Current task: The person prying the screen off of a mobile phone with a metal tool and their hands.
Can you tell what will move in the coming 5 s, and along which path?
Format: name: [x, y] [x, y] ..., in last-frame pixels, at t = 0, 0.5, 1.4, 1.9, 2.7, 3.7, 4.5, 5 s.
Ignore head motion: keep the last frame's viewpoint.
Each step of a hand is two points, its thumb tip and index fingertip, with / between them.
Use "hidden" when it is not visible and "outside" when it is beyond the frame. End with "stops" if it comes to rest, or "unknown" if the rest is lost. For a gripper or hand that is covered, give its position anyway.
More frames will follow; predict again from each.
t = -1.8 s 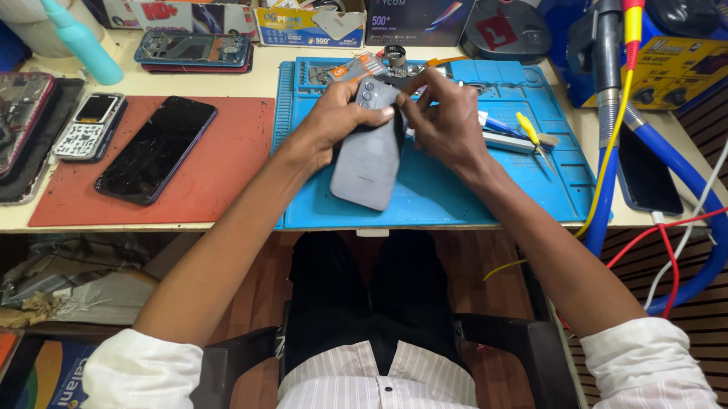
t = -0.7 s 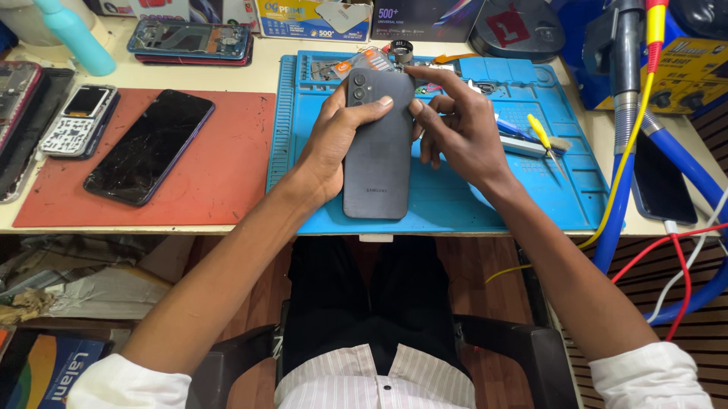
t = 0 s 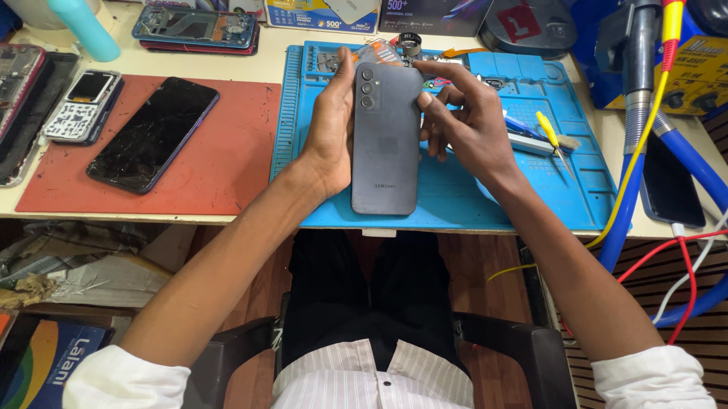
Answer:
dark grey Samsung smartphone: [386, 140] [392, 148] [392, 146] [394, 146] [416, 136] [391, 141] [375, 130] [387, 126]
left hand: [337, 47]/[409, 70] [328, 54]/[415, 69] [318, 46]/[418, 63] [317, 45]/[420, 60] [395, 103]/[396, 60] [393, 94]/[397, 93] [368, 81]/[372, 82] [390, 106]/[385, 87]
right hand: [419, 100]/[415, 66] [433, 89]/[419, 79] [439, 85]/[423, 70] [443, 84]/[424, 74] [420, 118]/[414, 123] [414, 125]/[409, 112] [482, 68]/[473, 64] [446, 148]/[456, 133]

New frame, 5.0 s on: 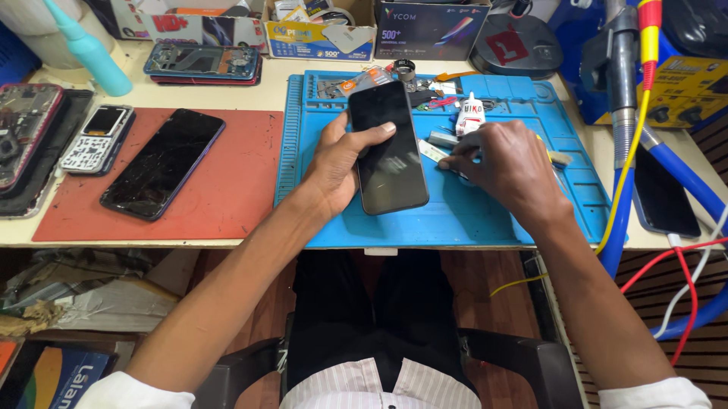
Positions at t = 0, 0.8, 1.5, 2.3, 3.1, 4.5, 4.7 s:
dark grey Samsung smartphone: [388, 148] [387, 129] [365, 122] [368, 105] [347, 105] [346, 110] [347, 112]
flat metal pry tool with green lettering: [448, 161] [459, 122] [471, 118] [478, 95] [487, 105] [472, 105] [469, 106]
left hand: [390, 130]/[385, 110] [395, 129]/[387, 109] [373, 130]/[374, 120] [392, 128]/[383, 108] [369, 119]/[355, 100] [369, 127]/[358, 106] [370, 127]/[363, 112]
right hand: [445, 167]/[455, 153] [444, 125]/[430, 119] [435, 129]/[419, 134] [430, 109]/[426, 99] [443, 119]/[445, 107] [424, 120]/[428, 110] [425, 123]/[428, 115]

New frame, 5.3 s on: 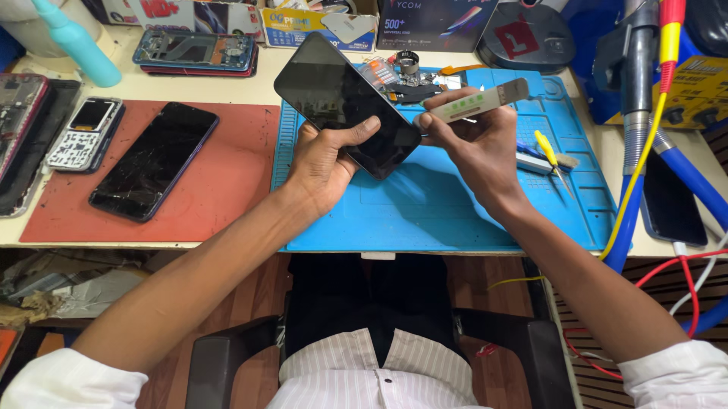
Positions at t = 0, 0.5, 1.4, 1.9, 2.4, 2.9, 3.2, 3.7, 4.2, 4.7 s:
dark grey Samsung smartphone: [348, 106] [344, 106] [342, 103] [342, 103] [341, 107] [339, 110] [342, 111] [356, 113] [357, 131] [363, 126]
flat metal pry tool with green lettering: [473, 105] [479, 106] [481, 110] [479, 112] [472, 123] [464, 147] [458, 150] [468, 124] [462, 137] [466, 123]
left hand: [371, 125]/[362, 105] [368, 123]/[355, 102] [363, 122]/[348, 95] [363, 121]/[351, 100] [359, 108]/[347, 89] [364, 110]/[362, 99] [367, 113]/[368, 103] [371, 111]/[361, 107] [332, 88]/[382, 99] [376, 120]/[382, 90]
right hand: [422, 117]/[426, 107] [430, 118]/[435, 104] [430, 123]/[435, 109] [430, 124]/[435, 110] [419, 128]/[429, 115] [419, 134]/[429, 130] [419, 135]/[431, 135] [429, 130]/[433, 123] [417, 145]/[420, 137] [429, 137]/[432, 124]

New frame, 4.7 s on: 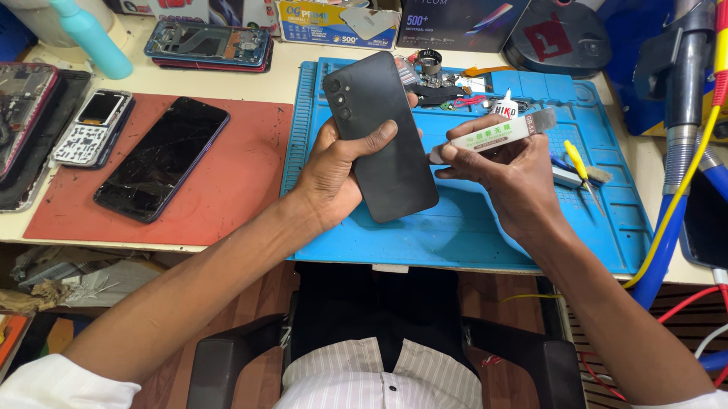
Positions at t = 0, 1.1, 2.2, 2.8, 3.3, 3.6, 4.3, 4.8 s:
dark grey Samsung smartphone: [381, 136] [379, 137] [388, 148] [397, 179] [391, 151] [403, 155] stops
flat metal pry tool with green lettering: [494, 136] [491, 137] [494, 133] [507, 130] [506, 137] [506, 132] [569, 95] [572, 90]
left hand: [396, 131]/[403, 97] [390, 131]/[395, 109] [408, 139]/[408, 125] [410, 162]/[413, 110] [353, 83]/[410, 85] [394, 114]/[386, 71] [460, 150]/[422, 68] [455, 154]/[414, 65]
right hand: [452, 150]/[456, 135] [446, 151]/[452, 139] [449, 145]/[450, 133] [459, 142]/[454, 129] [452, 143]/[450, 133] [461, 136]/[463, 113] [499, 101]/[505, 80] [492, 99]/[501, 82]

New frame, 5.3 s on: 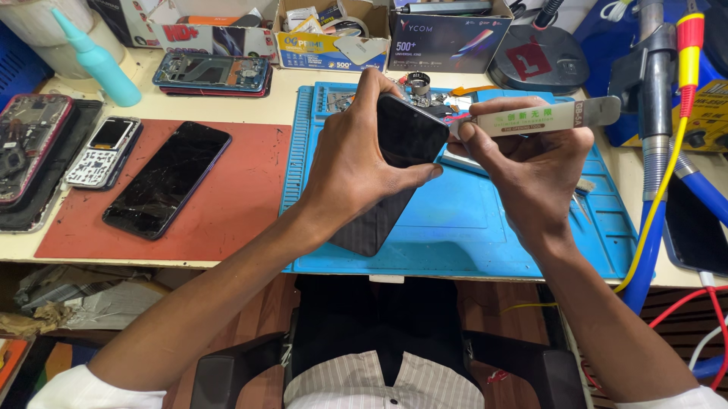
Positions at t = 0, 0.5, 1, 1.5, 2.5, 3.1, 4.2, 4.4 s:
flat metal pry tool with green lettering: [536, 118] [525, 113] [511, 118] [496, 136] [498, 128] [474, 111] [469, 121] [460, 123]
left hand: [439, 172]/[395, 95] [445, 166]/[392, 100] [441, 154]/[385, 102] [440, 158]/[386, 106] [445, 162]/[402, 108] [415, 133]/[402, 112] [415, 123]/[393, 119] [408, 116]/[394, 112]
right hand: [463, 126]/[473, 109] [458, 125]/[462, 108] [445, 120]/[453, 111] [438, 126]/[450, 119] [441, 133]/[452, 114] [425, 109]/[436, 106] [415, 114]/[418, 115] [410, 113]/[415, 114]

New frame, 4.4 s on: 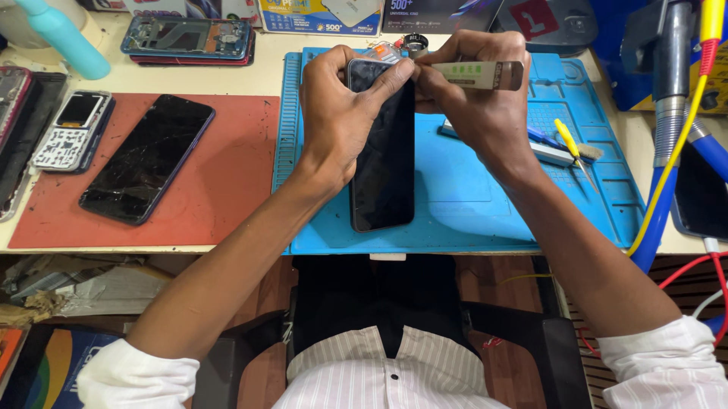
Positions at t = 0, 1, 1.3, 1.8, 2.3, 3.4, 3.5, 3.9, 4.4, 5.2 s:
dark grey Samsung smartphone: [382, 145] [381, 138] [382, 138] [385, 139] [388, 142] [389, 143] [389, 143] [385, 145] [383, 148] [392, 160]
flat metal pry tool with green lettering: [469, 74] [480, 93] [487, 96] [495, 65] [497, 64] [504, 62] [504, 63] [491, 66] [422, 124] [513, 53]
left hand: [412, 66]/[396, 62] [398, 62]/[385, 70] [401, 88]/[380, 67] [402, 84]/[392, 58] [406, 89]/[394, 65] [408, 87]/[390, 76] [408, 86]/[390, 75] [401, 90]/[387, 66] [390, 99]/[369, 73] [416, 101]/[410, 70]
right hand: [414, 63]/[419, 64] [425, 96]/[423, 90] [437, 97]/[433, 84] [454, 70]/[452, 51] [451, 63]/[453, 50] [453, 59]/[457, 46] [451, 60]/[456, 48] [441, 75]/[450, 54] [416, 156]/[420, 148] [464, 64]/[470, 50]

